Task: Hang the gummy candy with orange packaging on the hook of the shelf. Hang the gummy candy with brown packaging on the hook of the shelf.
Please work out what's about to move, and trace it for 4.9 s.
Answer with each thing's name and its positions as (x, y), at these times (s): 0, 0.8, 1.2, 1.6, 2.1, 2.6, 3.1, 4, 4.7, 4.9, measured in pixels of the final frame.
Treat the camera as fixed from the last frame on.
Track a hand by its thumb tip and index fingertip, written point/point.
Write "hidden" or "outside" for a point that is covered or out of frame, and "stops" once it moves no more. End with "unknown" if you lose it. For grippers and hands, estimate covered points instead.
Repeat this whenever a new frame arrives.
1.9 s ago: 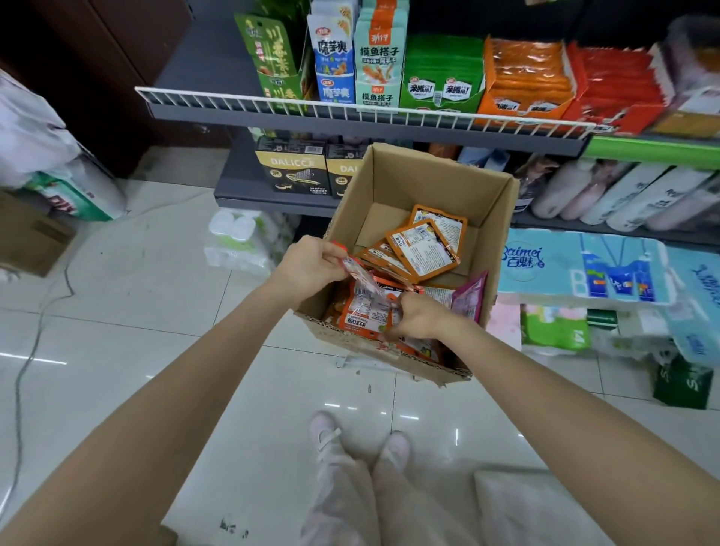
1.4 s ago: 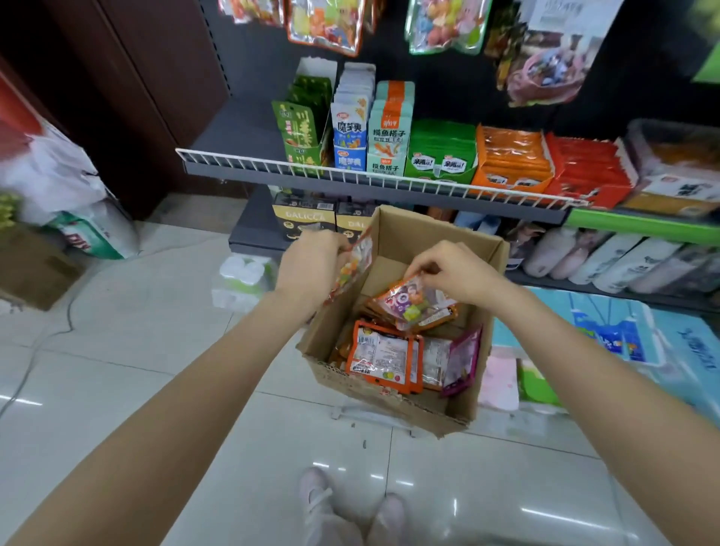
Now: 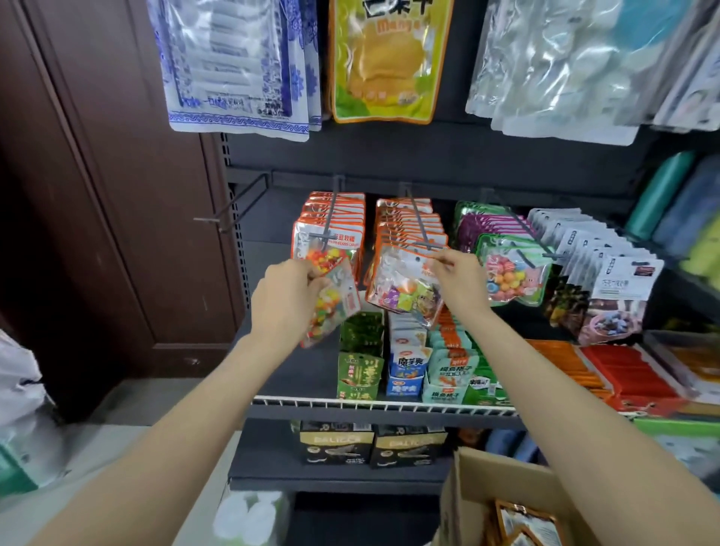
orange-edged pouch of colorful gummy beans: (331, 304) (352, 301) (325, 295) (320, 285) (322, 271) (329, 258) stops
brown-edged stone candy pouch: outside outside outside outside outside outside outside outside outside (560, 497)
brown-edged stone candy pouch: hidden hidden hidden hidden hidden hidden hidden outside outside (500, 493)
left hand: (323, 272)/(316, 280) (329, 270)/(330, 281) (298, 276)/(295, 268) (294, 279)/(293, 250) (295, 271)/(295, 239) (316, 303)/(320, 281) (507, 532)/(508, 521) outside (506, 515)/(498, 508) (479, 450)/(468, 445)
right hand: (429, 259)/(426, 256) (422, 272)/(441, 254) (338, 297)/(341, 258) (328, 285)/(332, 244) (330, 270)/(335, 236) (344, 296)/(338, 274) (529, 540)/(518, 539) outside (571, 526)/(578, 540) (559, 467)/(549, 468)

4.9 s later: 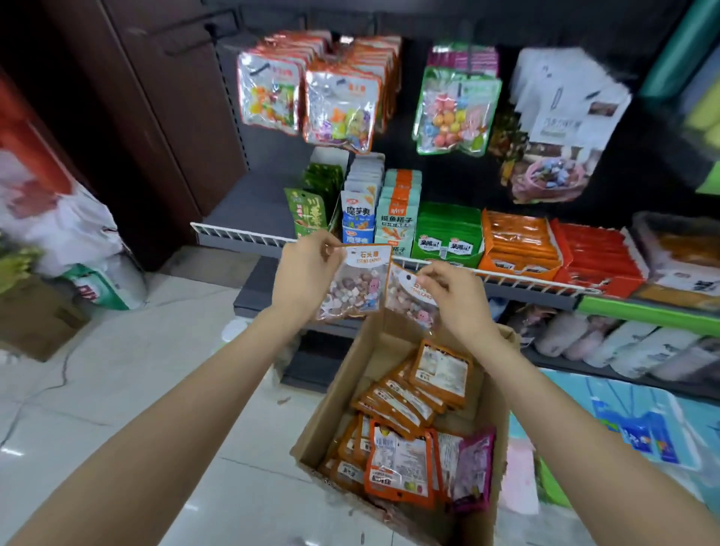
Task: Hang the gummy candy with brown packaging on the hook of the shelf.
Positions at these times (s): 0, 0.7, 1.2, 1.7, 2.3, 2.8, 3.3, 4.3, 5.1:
brown-edged stone candy pouch: (412, 297) (167, 109) (163, 78) (169, 82) (212, 59) (218, 55) (161, 26) hidden hidden
brown-edged stone candy pouch: (356, 283) (144, 111) (121, 87) (134, 85) (156, 78) (158, 89) (178, 97) (232, 63) (236, 62)
left hand: (341, 245)/(338, 245) (117, 70)/(125, 71) (92, 41)/(103, 44) (109, 37)/(119, 42) (133, 37)/(141, 39) (143, 51)/(148, 54) (155, 54)/(157, 57) (201, 38)/(209, 42) (219, 204)/(227, 203)
right hand: (419, 276)/(413, 278) (184, 77)/(184, 84) (175, 48)/(181, 55) (180, 50)/(183, 51) (233, 42)/(233, 38) (225, 41)/(226, 28) (173, 55)/(174, 64) (249, 34)/(249, 36) (250, 215)/(253, 209)

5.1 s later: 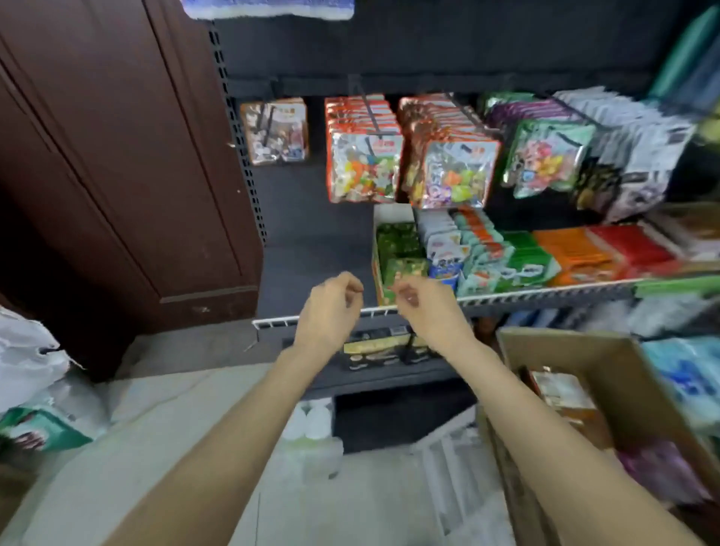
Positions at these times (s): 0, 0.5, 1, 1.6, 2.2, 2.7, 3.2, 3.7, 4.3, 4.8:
brown-edged stone candy pouch: hidden hidden (568, 380) (590, 333) (361, 249) (253, 186) (263, 174) (258, 125) (245, 102) (245, 102)
brown-edged stone candy pouch: hidden hidden hidden hidden (296, 241) (169, 210) (180, 194) (197, 174) (256, 176) (261, 170)
left hand: (355, 292)/(360, 288) (565, 395)/(562, 389) (551, 392)/(534, 384) (558, 306)/(556, 315) (283, 199)/(282, 211) (134, 151)/(132, 168) (161, 135)/(155, 149) (186, 125)/(177, 136) (226, 127)/(219, 139) (222, 131)/(222, 141)
right hand: (399, 295)/(390, 287) (594, 409)/(584, 395) (589, 391)/(576, 385) (609, 309)/(601, 310) (402, 206)/(393, 203) (278, 130)/(270, 132) (280, 122)/(278, 127) (295, 99)/(291, 93) (270, 120)/(259, 131) (272, 132)/(268, 134)

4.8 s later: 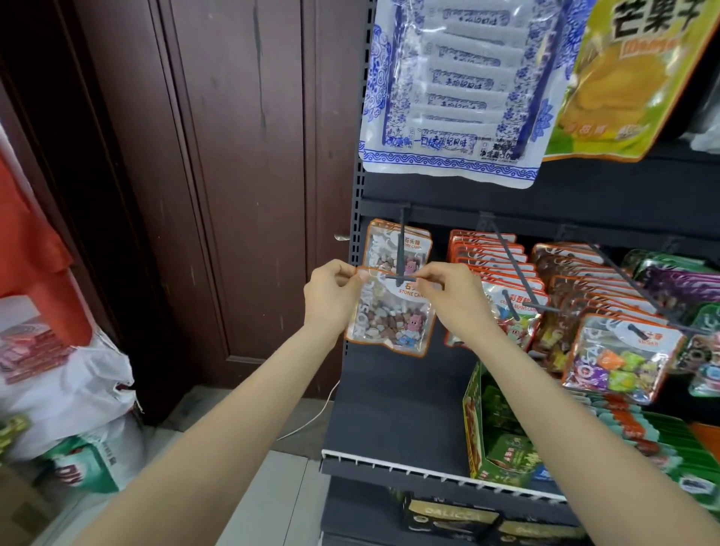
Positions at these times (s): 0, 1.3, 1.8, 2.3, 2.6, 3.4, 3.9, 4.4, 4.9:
brown-edged stone candy pouch: (391, 312) (401, 255) stops
brown-edged stone candy pouch: outside outside outside outside outside outside outside (498, 398) (400, 320)
brown-edged stone candy pouch: hidden hidden hidden outside outside outside outside (443, 444) (342, 380)
left hand: (364, 269)/(362, 277) (495, 451)/(504, 455) outside outside outside outside outside (419, 365)/(425, 370) (338, 309)/(345, 316)
right hand: (414, 278)/(408, 278) (531, 461)/(517, 443) outside outside outside outside outside (525, 359)/(506, 354) (429, 280)/(424, 275)

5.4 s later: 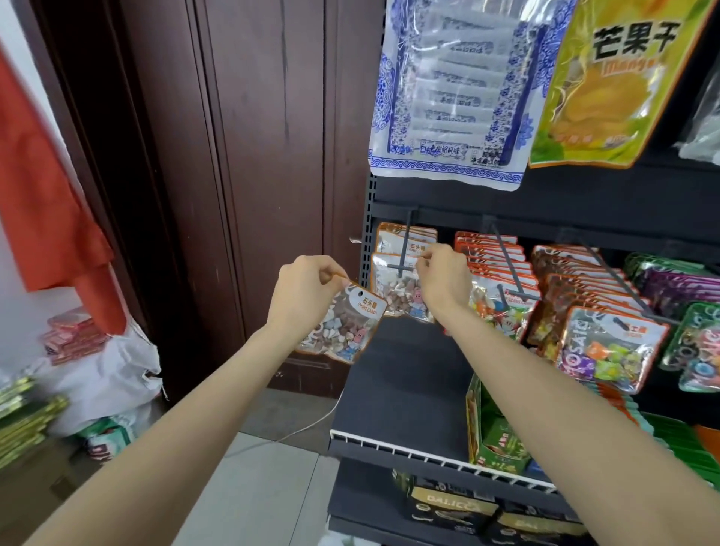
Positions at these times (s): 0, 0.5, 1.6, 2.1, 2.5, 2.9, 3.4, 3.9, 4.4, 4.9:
brown-edged stone candy pouch: (402, 286) (402, 262) hidden hidden hidden hidden hidden hidden hidden hidden
brown-edged stone candy pouch: (344, 323) (382, 321) (399, 263) (405, 262) stops
brown-edged stone candy pouch: hidden hidden hidden hidden hidden hidden hidden outside outside (478, 465)
left hand: (343, 273)/(349, 279) (373, 277)/(375, 279) (374, 241)/(381, 234) (407, 334)/(411, 321) outside outside outside outside outside (462, 401)/(454, 400)
right hand: (427, 258)/(422, 264) (424, 252)/(415, 249) (432, 248)/(420, 246) (457, 330)/(446, 318) outside outside outside outside outside (550, 413)/(548, 433)

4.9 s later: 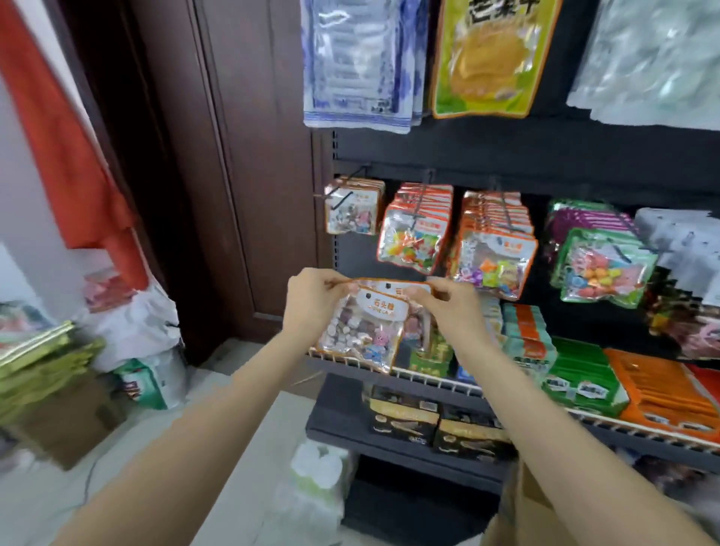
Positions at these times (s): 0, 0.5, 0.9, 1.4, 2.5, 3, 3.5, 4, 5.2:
brown-edged stone candy pouch: (412, 315) (330, 234) (334, 232) (342, 210) (333, 190) hidden hidden hidden hidden
brown-edged stone candy pouch: (364, 328) (289, 252) (290, 247) (306, 256) (343, 243) (351, 228) (354, 223) (354, 223) hidden
left hand: (352, 282)/(350, 284) (268, 212)/(275, 216) (272, 205)/(278, 209) (294, 212)/(297, 216) (321, 200)/(322, 201) (327, 193)/(331, 192) (323, 230)/(323, 223) (483, 441)/(488, 436) outside
right hand: (406, 285)/(411, 304) (343, 206)/(342, 211) (347, 202)/(348, 215) (363, 203)/(359, 195) (345, 203)/(342, 207) (356, 198)/(354, 195) (363, 225)/(363, 218) (522, 478)/(515, 466) outside

